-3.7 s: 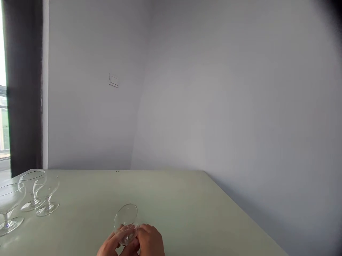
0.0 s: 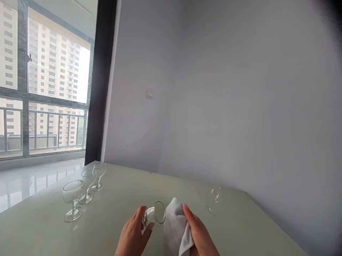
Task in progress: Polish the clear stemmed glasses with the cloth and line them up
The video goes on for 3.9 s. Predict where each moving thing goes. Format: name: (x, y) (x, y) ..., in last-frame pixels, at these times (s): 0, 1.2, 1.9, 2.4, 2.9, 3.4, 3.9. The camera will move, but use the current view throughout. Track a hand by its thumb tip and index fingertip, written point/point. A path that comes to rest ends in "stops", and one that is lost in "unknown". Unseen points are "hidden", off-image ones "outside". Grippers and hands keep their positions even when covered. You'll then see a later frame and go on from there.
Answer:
slender clear stemmed glass: (153, 215) (154, 227) (159, 226) (164, 220) (165, 219) (168, 216) (166, 244)
white polishing cloth: (176, 229) (164, 234) (167, 232) (170, 229) (172, 229) (173, 229) (176, 239)
left hand: (148, 224)/(148, 217) (145, 231)/(154, 221) (153, 232)/(158, 221) (156, 225)/(157, 220) (156, 225)/(159, 216) (156, 223)/(161, 215) (161, 246)/outside
right hand: (183, 205)/(177, 218) (157, 252)/(153, 233) (164, 240)/(166, 242) (170, 224)/(167, 230) (171, 220)/(169, 230) (172, 219)/(169, 227) outside

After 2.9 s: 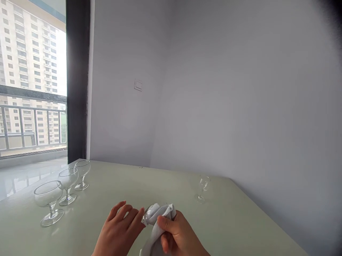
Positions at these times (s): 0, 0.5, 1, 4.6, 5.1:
slender clear stemmed glass: (150, 216) (152, 212) (148, 243) hidden (141, 210)
white polishing cloth: (158, 224) (160, 223) (162, 234) hidden (161, 222)
left hand: (142, 221)/(146, 211) (142, 220)/(147, 210) (145, 243)/outside unknown
right hand: (157, 215)/(155, 224) (159, 214)/(156, 222) outside unknown

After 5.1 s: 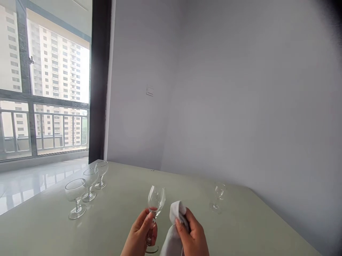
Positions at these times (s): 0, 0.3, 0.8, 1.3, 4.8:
slender clear stemmed glass: (155, 212) (164, 216) (154, 220) (152, 217) (221, 213)
white polishing cloth: (176, 226) (164, 225) (158, 239) (161, 237) hidden
left hand: (151, 211)/(157, 210) (158, 225)/(159, 214) (161, 230)/(166, 217) (161, 224)/(161, 217) unknown
right hand: (178, 216)/(174, 211) (164, 228)/(160, 222) (157, 231)/(150, 242) (163, 239)/(158, 235) (211, 221)/(211, 229)

